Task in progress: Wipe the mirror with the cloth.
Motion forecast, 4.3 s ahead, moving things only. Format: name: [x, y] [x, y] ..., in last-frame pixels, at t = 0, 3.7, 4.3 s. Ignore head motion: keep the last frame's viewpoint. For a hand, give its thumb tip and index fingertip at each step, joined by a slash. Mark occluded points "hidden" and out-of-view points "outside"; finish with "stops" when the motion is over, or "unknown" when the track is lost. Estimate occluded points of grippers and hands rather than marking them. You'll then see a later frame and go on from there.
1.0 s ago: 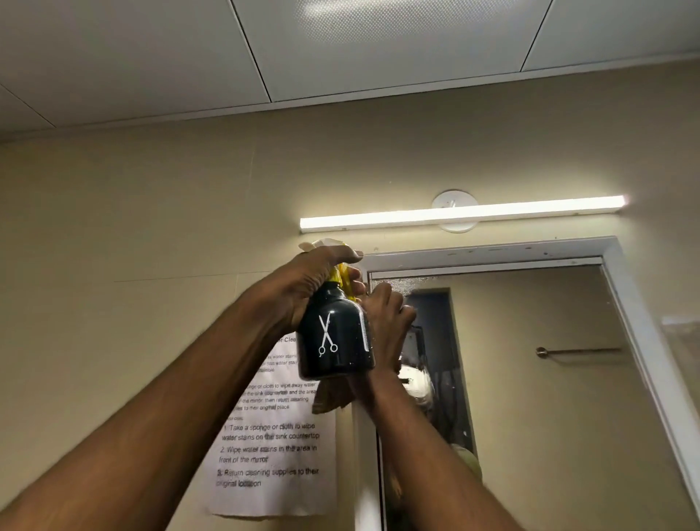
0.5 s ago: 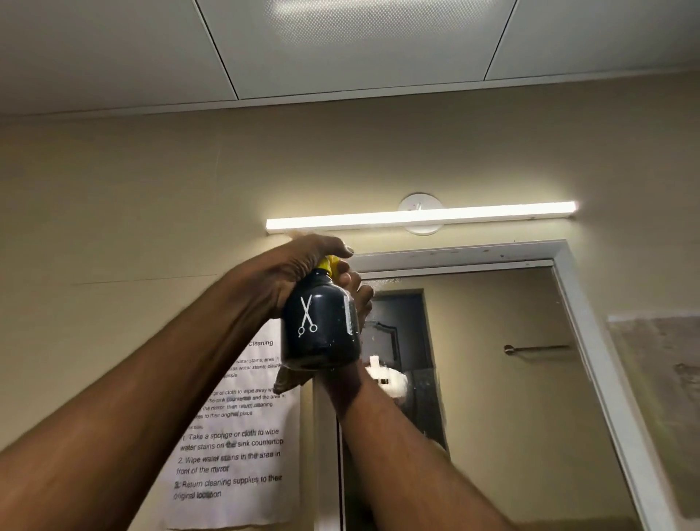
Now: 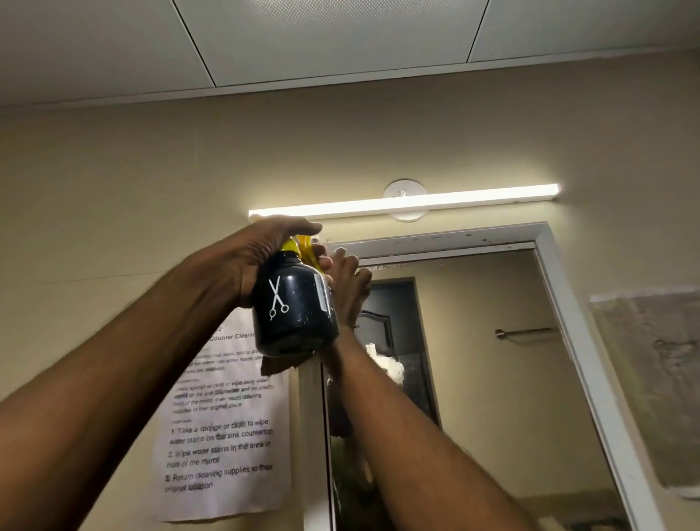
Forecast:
black spray bottle with scissors logo: [293, 294] [536, 280] [551, 357]
brown cloth: [280, 363] hidden [601, 324]
left hand: [330, 235]/[327, 249] [581, 215]/[566, 241] [579, 290]/[574, 299]
right hand: [294, 298]/[313, 279] [534, 250]/[535, 239] [554, 284]/[546, 240]

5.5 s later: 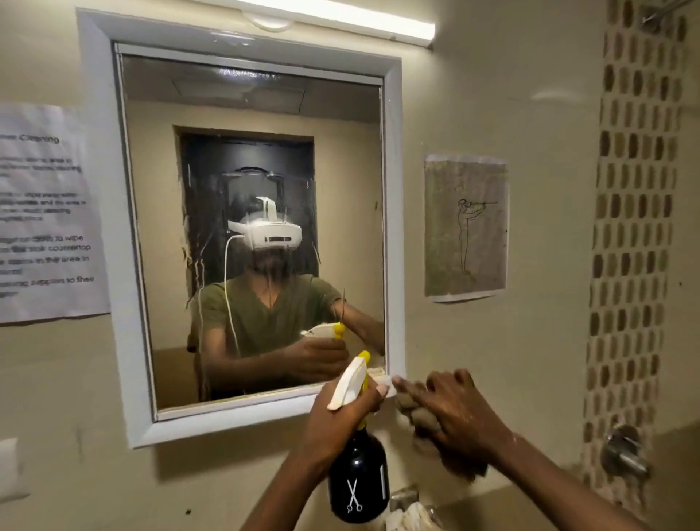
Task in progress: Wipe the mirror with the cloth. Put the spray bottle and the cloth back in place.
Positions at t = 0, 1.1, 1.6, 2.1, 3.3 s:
black spray bottle with scissors logo: [358, 458] outside outside outside outside
brown cloth: [435, 436] [283, 476] [272, 483] outside outside
left hand: [387, 389]/[380, 396] [244, 432]/[234, 438] [236, 439]/[233, 436] outside outside
right hand: [413, 417]/[397, 372] [256, 425]/[303, 374] [250, 426]/[282, 379] outside/[67, 477] outside

